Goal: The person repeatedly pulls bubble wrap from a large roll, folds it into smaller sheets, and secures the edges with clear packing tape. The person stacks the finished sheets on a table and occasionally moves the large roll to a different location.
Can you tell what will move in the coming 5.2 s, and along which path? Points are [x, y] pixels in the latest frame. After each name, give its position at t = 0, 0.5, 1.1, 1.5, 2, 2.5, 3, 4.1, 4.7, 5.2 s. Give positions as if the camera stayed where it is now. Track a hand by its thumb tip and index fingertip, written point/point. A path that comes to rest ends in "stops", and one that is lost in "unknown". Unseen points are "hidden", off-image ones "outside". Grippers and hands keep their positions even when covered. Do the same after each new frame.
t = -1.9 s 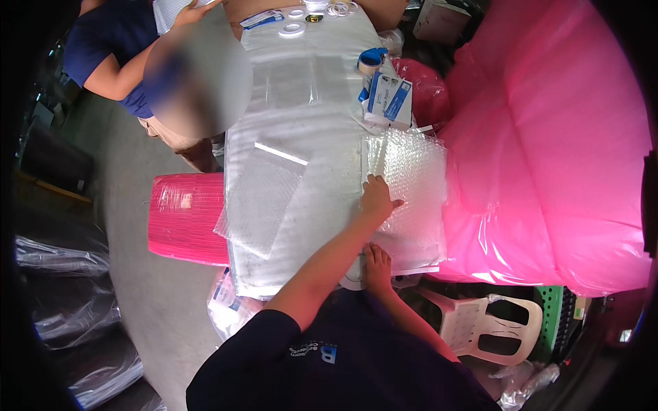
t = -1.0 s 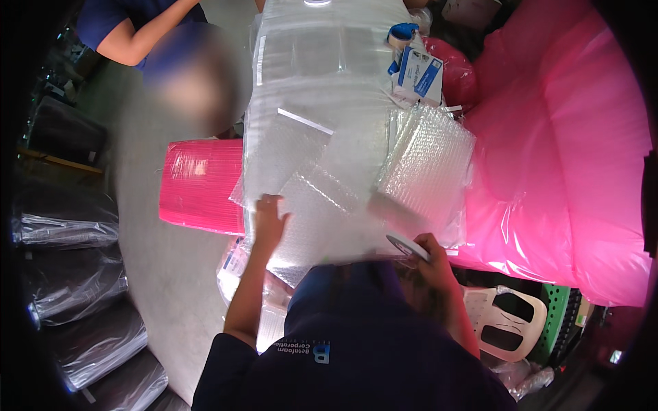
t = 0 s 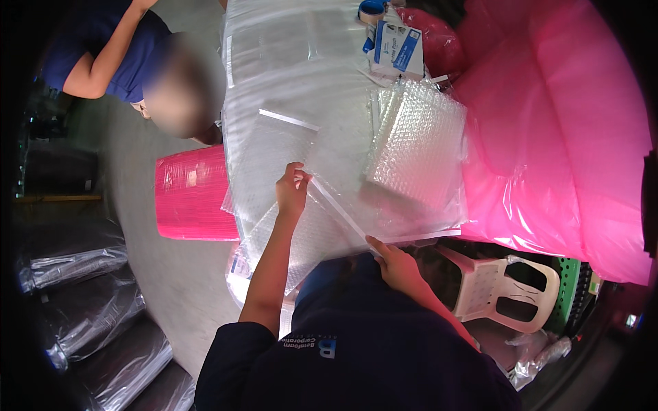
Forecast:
white tape roll: [380, 254] hidden hidden hidden hidden hidden hidden hidden hidden [395, 247]
right hand: [377, 259]/[370, 239] [390, 255]/[372, 229] stops

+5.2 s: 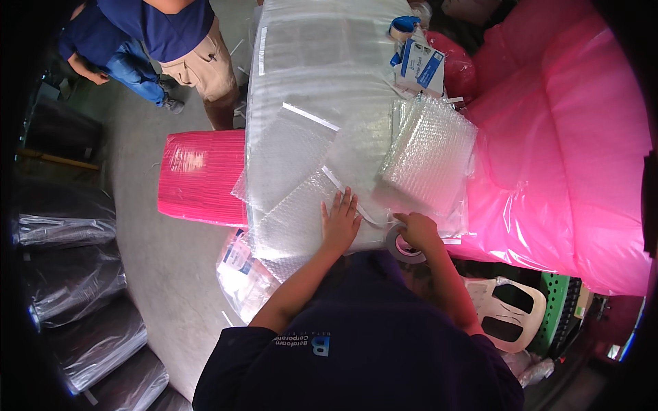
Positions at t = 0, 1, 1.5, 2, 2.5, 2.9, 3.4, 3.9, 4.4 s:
clear bubble wrap pouch: [286, 155] [286, 155] [286, 155] [286, 155] [286, 155] [300, 147] [353, 122] [328, 171] [293, 116]
clear bubble wrap pouch: [306, 221] [305, 214] [304, 217] [310, 218] [270, 202] [267, 216] [279, 179] [323, 176] [290, 119]
left hand: [360, 218]/[356, 199] [365, 213]/[365, 204] [367, 214]/[365, 205] [321, 216]/[295, 186] [245, 192]/[230, 193] [233, 214]/[226, 210] [240, 177]/[249, 173] [307, 180]/[298, 162] [303, 103]/[285, 90]
right hand: [400, 228]/[395, 214] [369, 213]/[374, 213] [378, 228]/[377, 212] [371, 231]/[369, 215] [334, 178]/[338, 174] [316, 160]/[326, 159] [393, 118]/[390, 113] [362, 174]/[378, 141] [437, 207]/[459, 192]

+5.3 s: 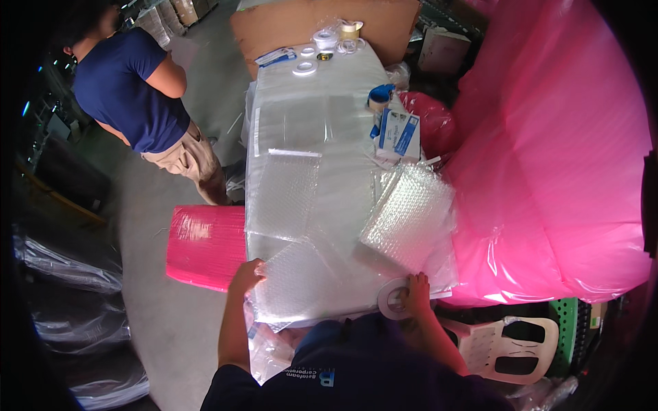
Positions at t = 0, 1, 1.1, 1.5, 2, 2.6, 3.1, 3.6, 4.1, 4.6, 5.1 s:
clear bubble wrap pouch: [298, 277] [305, 295] [305, 295] [305, 295] [305, 295] [305, 295] [305, 295] [305, 295] [305, 295] [305, 295] [289, 284]
white tape roll: [397, 299] [377, 304] [375, 306] [373, 318] hidden hidden hidden hidden hidden hidden [364, 313]
left hand: [267, 278]/[267, 262] [336, 291]/[334, 288] [343, 290]/[344, 292] [324, 266]/[324, 265] [322, 258]/[323, 256] [322, 257]/[322, 255] [323, 257]/[322, 255] [323, 257]/[323, 255] [323, 257]/[321, 254] [340, 303]/[346, 291] [341, 285]/[340, 279]
right hand: [407, 294]/[411, 278] [381, 314]/[389, 308] [379, 316]/[386, 308] [368, 321]/[366, 307] [365, 327]/[360, 311] [363, 325]/[361, 309] [363, 325]/[361, 307] [363, 324]/[362, 308] [363, 323]/[362, 307] [366, 312]/[363, 301] [349, 288]/[349, 287]

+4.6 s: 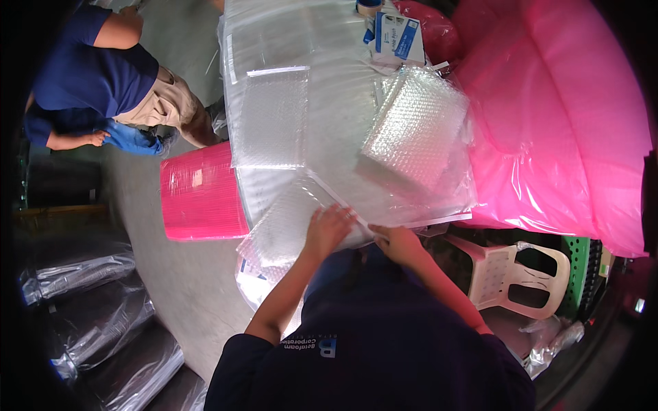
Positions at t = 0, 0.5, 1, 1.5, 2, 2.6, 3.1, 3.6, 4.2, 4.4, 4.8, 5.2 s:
clear bubble wrap pouch: [296, 228] [287, 222] [292, 218] [293, 220] [286, 167] [262, 134] [262, 134] [262, 134] hidden hidden hidden hidden
left hand: [350, 231]/[355, 217] [348, 210]/[347, 203] [349, 208]/[343, 202] [337, 216]/[321, 195] [274, 169]/[245, 156] [374, 247]/[370, 246] [347, 255]/[347, 250] [376, 245]/[373, 243] [392, 243]/[385, 237] [394, 249]/[380, 244] unknown
right hand: [380, 239]/[376, 226] [358, 212]/[358, 211] [363, 203]/[365, 203] [375, 195]/[378, 200] [396, 219]/[392, 231] [409, 226]/[392, 232] [391, 242]/[386, 240] [401, 242]/[399, 238] [405, 251]/[404, 251] [396, 274]/[395, 274] [398, 268]/[395, 268] [397, 265]/[396, 265]

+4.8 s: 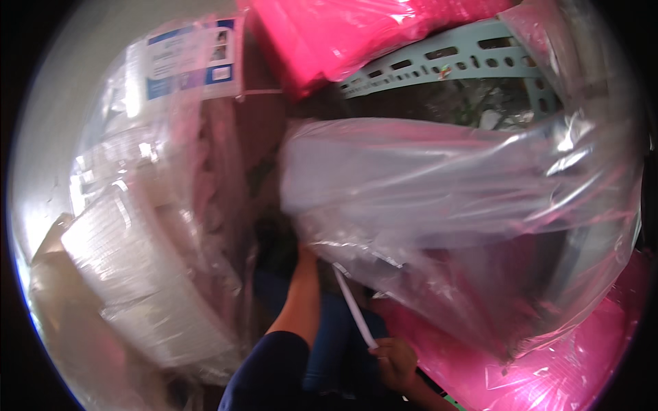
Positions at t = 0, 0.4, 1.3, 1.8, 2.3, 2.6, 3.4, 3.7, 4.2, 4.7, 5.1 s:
clear bubble wrap pouch: [577, 274] [577, 274] [577, 274] [577, 274] [577, 274] [577, 274] [577, 274] [577, 274] [577, 274] [578, 281] [516, 156]
right hand: [373, 355]/[370, 351] [374, 348]/[369, 345] [427, 386]/[412, 384] [577, 373]/[573, 376] [561, 378]/[558, 378] [569, 368]/[566, 367] [538, 304]/[525, 302] unknown

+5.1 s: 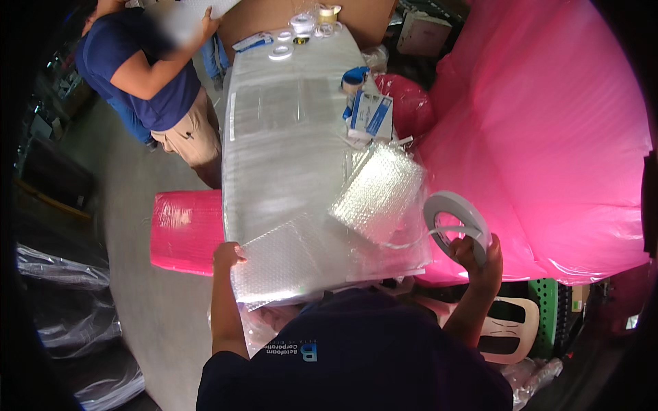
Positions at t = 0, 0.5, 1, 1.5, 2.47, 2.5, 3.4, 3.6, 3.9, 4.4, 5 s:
white tape roll: [458, 228] [427, 214] [395, 287] [385, 331] [383, 340] [383, 340] [383, 339] stops
left hand: [246, 259]/[238, 246] [351, 230]/[370, 241] [272, 206]/[271, 203] [294, 215]/[294, 215] [302, 219]/[301, 218] [302, 220]/[301, 218] [304, 219]/[302, 218] [303, 219]/[302, 218] [303, 219]/[302, 218] [303, 219]/[301, 218] [318, 236]/[304, 216]
right hand: [500, 244]/[463, 246] [482, 237]/[437, 236] [396, 298]/[395, 305] [376, 328]/[382, 339] [370, 329]/[375, 339] [371, 329]/[376, 339] [372, 326]/[378, 340] [372, 326]/[378, 340] stops

